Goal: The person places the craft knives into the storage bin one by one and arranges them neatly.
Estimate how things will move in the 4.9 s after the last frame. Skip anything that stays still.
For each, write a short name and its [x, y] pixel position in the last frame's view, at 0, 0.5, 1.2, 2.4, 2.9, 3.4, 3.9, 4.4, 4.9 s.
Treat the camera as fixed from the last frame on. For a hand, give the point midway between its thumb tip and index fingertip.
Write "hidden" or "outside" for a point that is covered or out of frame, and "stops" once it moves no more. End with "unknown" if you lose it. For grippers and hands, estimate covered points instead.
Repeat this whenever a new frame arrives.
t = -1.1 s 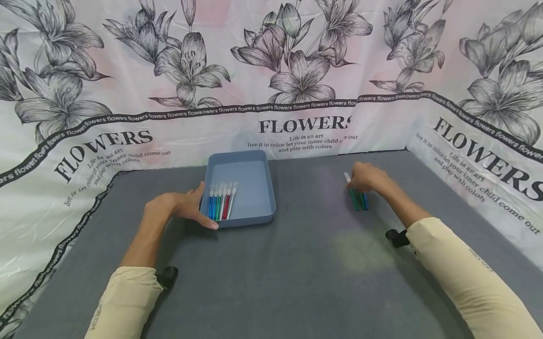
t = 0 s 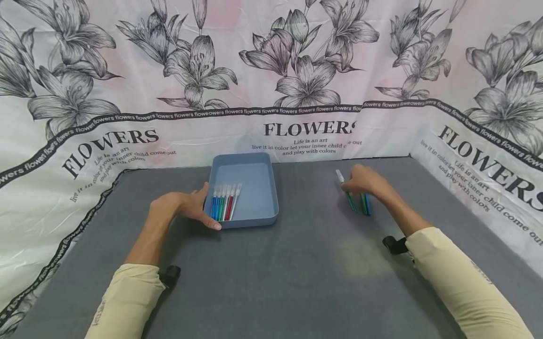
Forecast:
green craft knife with white cap: [345, 189] [312, 185] [265, 187] [239, 203] stops
green craft knife with white cap: [363, 199] [363, 199] [363, 199] [363, 199] [363, 199] [363, 199] [363, 199] [360, 196] [354, 192]
right hand: [354, 188] [321, 187] [276, 186] [251, 200] [287, 178] [350, 183] [366, 194] [365, 195] [358, 189]

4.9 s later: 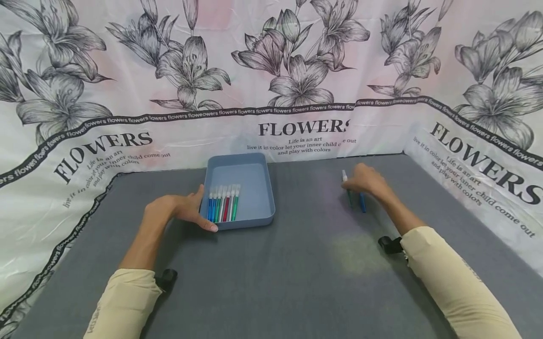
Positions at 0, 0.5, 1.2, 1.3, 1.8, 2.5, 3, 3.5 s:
green craft knife with white cap: [349, 189] [278, 184] [241, 202] stops
right hand: [353, 186] [289, 185] [253, 198] [251, 200] [253, 195] [341, 180] [368, 190] [365, 192]

